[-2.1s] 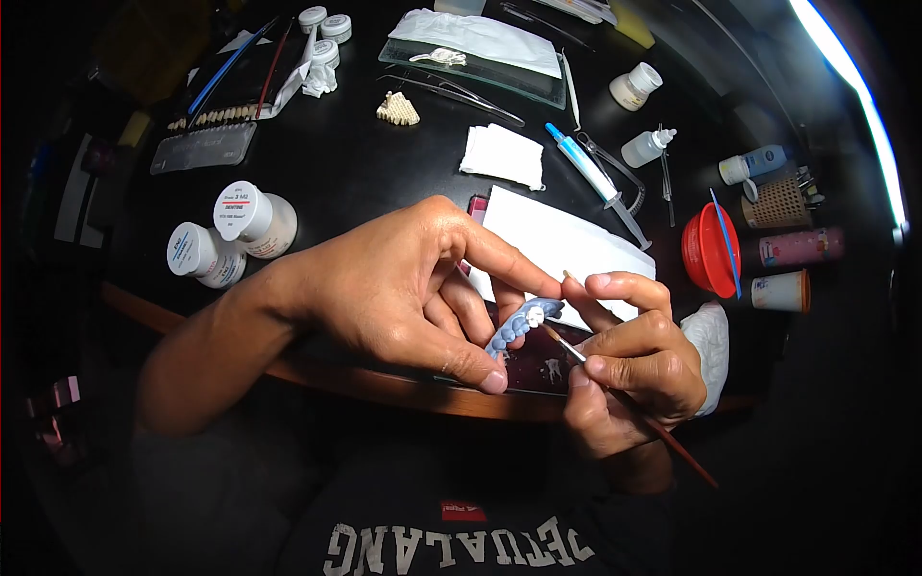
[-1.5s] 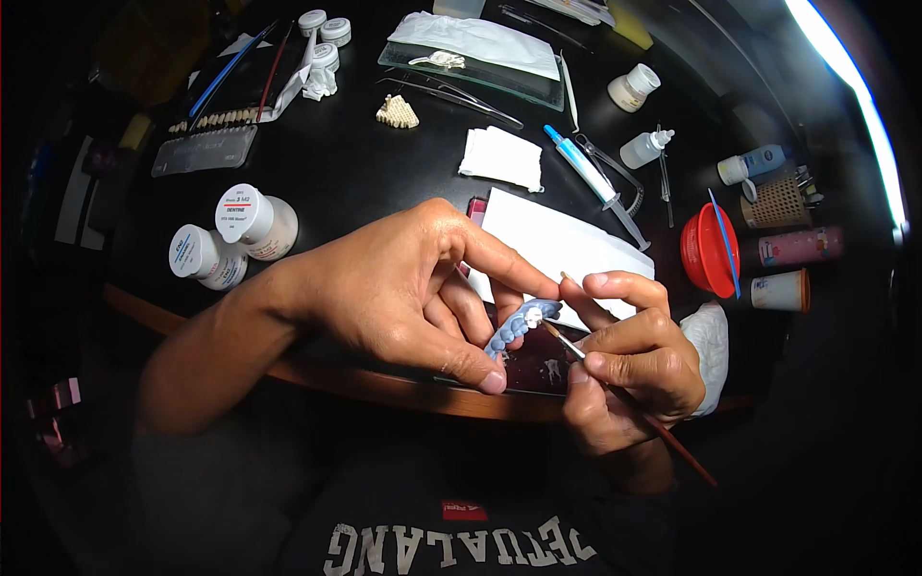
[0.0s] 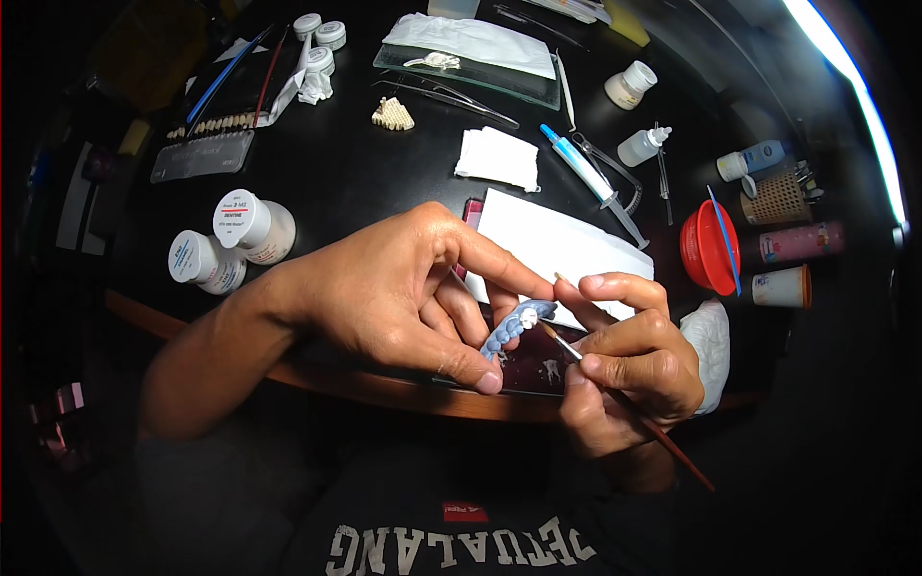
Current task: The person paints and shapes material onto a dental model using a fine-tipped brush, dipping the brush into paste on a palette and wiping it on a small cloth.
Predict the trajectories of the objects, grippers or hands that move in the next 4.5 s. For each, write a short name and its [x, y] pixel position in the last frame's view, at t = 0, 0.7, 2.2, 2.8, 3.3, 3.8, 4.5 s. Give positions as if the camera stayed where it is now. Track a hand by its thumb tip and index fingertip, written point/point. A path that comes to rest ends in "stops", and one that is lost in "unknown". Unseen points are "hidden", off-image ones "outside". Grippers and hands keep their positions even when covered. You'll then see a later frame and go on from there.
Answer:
blue dental model: [511, 324] [512, 323] [504, 237] [505, 240] [505, 242] [512, 261] [522, 308]
fine-tipped brush with red-brown handle: [627, 405] hidden [615, 444] [612, 441] [614, 442] [616, 439] [609, 393]
left hand: [479, 389]/[541, 304] [478, 385]/[540, 301] [495, 298]/[518, 203] [493, 300]/[519, 206] [492, 302]/[518, 208] [493, 321]/[535, 228] [501, 367]/[548, 278]

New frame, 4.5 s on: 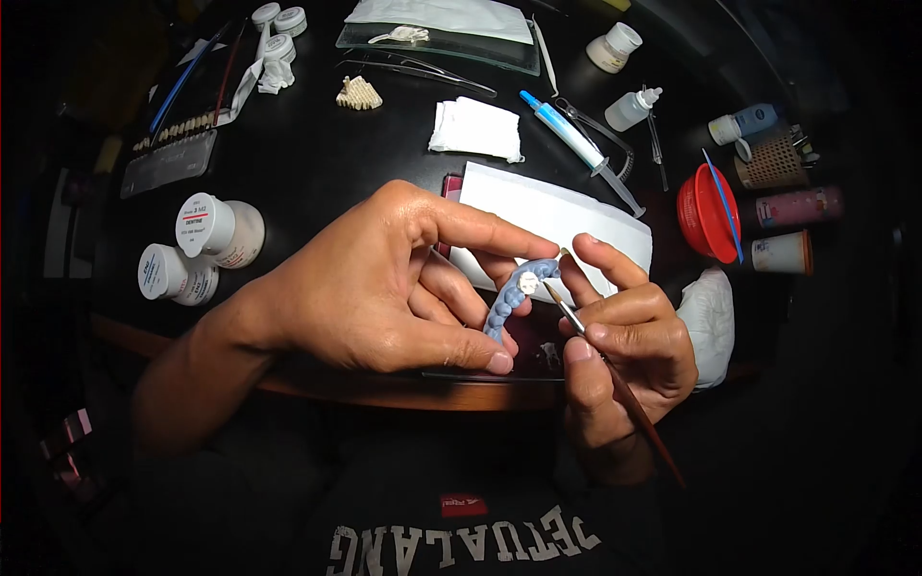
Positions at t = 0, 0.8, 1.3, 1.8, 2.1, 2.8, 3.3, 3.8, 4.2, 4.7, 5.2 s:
blue dental model: [513, 292] [512, 294] [513, 293] [512, 295] [512, 294] [511, 292] [505, 265] [505, 267] [509, 281] [514, 299] [513, 298]
fine-tipped brush with red-brown handle: [615, 382] [606, 383] [607, 383] [606, 384] [606, 385] [624, 389] [610, 435] [610, 433] [621, 431] [607, 390] [602, 387]
left hand: [493, 360]/[540, 256] [494, 358]/[541, 252] [493, 358]/[541, 252] [495, 358]/[542, 252] [493, 359]/[543, 252] [488, 360]/[541, 256] [483, 333]/[521, 221] [484, 335]/[521, 223] [490, 346]/[528, 236] [498, 365]/[545, 259] [496, 362]/[540, 261]
right hand: [571, 338]/[598, 326] [561, 330]/[585, 330] [562, 334]/[589, 331] [561, 334]/[588, 334] [563, 337]/[589, 334] [581, 348]/[611, 342] [576, 395]/[593, 398] [573, 395]/[592, 397] [583, 394]/[604, 397] [567, 350]/[598, 335] [562, 343]/[588, 332]

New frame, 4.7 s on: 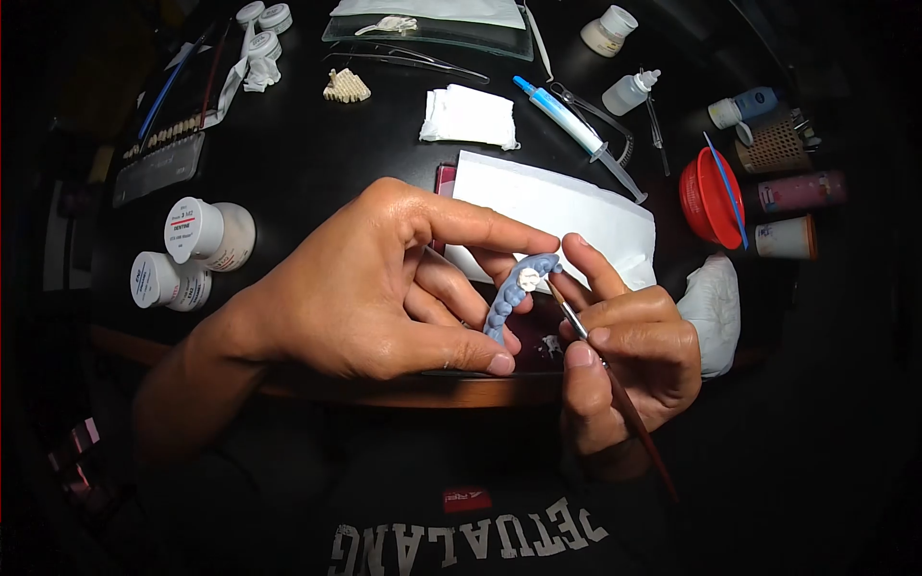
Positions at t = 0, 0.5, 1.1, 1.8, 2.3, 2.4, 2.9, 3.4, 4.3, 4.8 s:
right hand: [570, 345]/[602, 329] [564, 337]/[591, 326] [566, 338]/[594, 330] [563, 340]/[589, 331] [564, 340]/[589, 336] [562, 340]/[587, 336] [572, 344]/[586, 343] [570, 346]/[582, 351] [569, 347]/[599, 351] [571, 347]/[591, 354]

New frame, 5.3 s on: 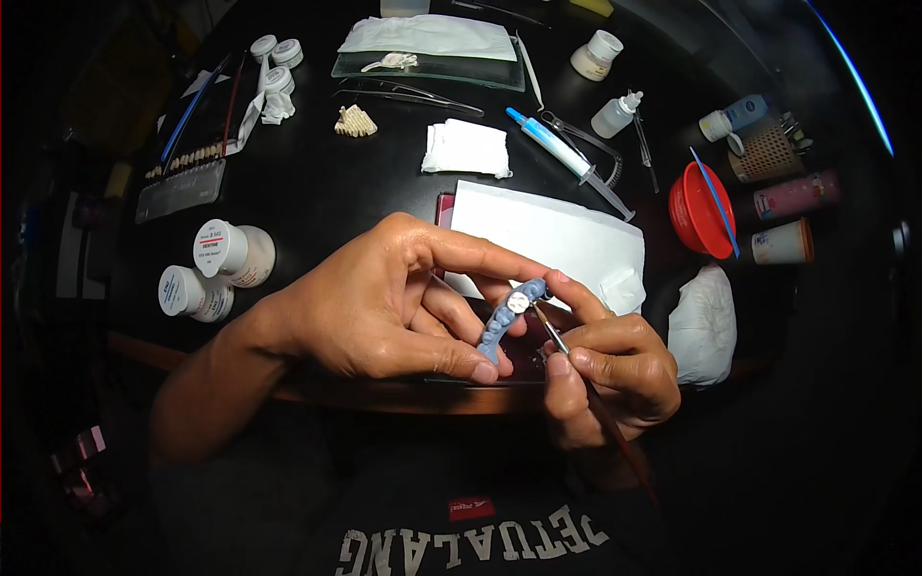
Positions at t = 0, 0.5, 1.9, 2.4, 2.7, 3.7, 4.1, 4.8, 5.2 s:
blue dental model: [504, 314] [501, 311] [488, 265] stops
fine-tipped brush with red-brown handle: [596, 400] [597, 397] [628, 430] [621, 427] [617, 427] [764, 259] [770, 291] [744, 360] [777, 321]
left hand: [480, 374]/[531, 273] [484, 376]/[530, 278] [481, 322]/[506, 225] [486, 328]/[505, 223] [485, 326]/[505, 224] [490, 333]/[511, 228] stops
right hand: [552, 353]/[572, 359] [557, 350]/[576, 354] [591, 391]/[606, 396] [585, 393]/[601, 399] [583, 391]/[597, 398] [729, 230]/[726, 229] [758, 287]/[763, 275] [762, 346]/[745, 365] [779, 308]/[779, 310]

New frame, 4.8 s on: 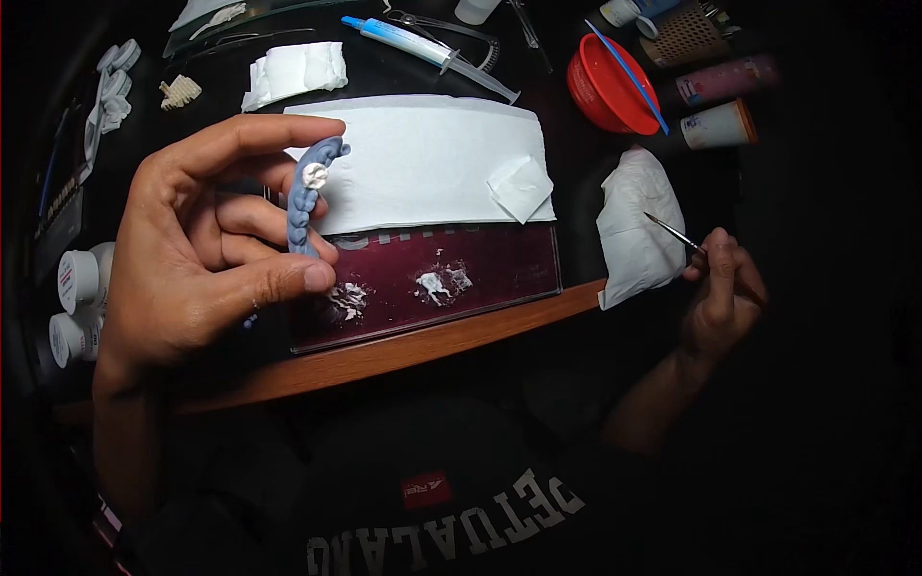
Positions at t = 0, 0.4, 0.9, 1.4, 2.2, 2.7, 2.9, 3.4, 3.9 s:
fine-tipped brush with red-brown handle: [702, 251] [734, 200] [729, 181] [714, 242] [568, 344] [570, 327] stops
right hand: [721, 232]/[703, 256] [734, 184]/[735, 187] [727, 181]/[730, 169] [718, 211]/[707, 243] [538, 332]/[550, 318] [505, 310]/[509, 298] [500, 309]/[506, 297] stops

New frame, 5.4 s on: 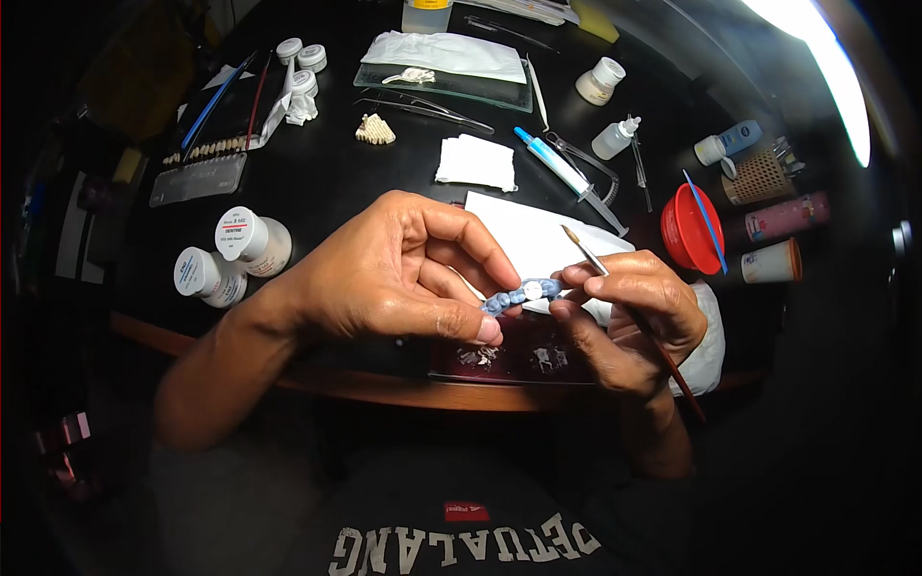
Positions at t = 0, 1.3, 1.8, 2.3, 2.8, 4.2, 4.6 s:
blue dental model: [520, 295] [534, 238] [522, 240] [516, 254] [517, 267] stops
fine-tipped brush with red-brown handle: [635, 315] [623, 330] [595, 333] [613, 344] [607, 363] [591, 372] [590, 370]
left hand: [479, 335]/[501, 282] [523, 295]/[512, 184] [516, 303]/[518, 180] [495, 313]/[532, 198] [489, 322]/[536, 211] [477, 320]/[534, 213] [478, 321]/[536, 211]
right hand: [552, 313]/[582, 282] [544, 295]/[587, 282] [550, 329]/[564, 307] [579, 330]/[593, 314] [563, 338]/[572, 321] [536, 342]/[555, 333] [535, 339]/[553, 330]

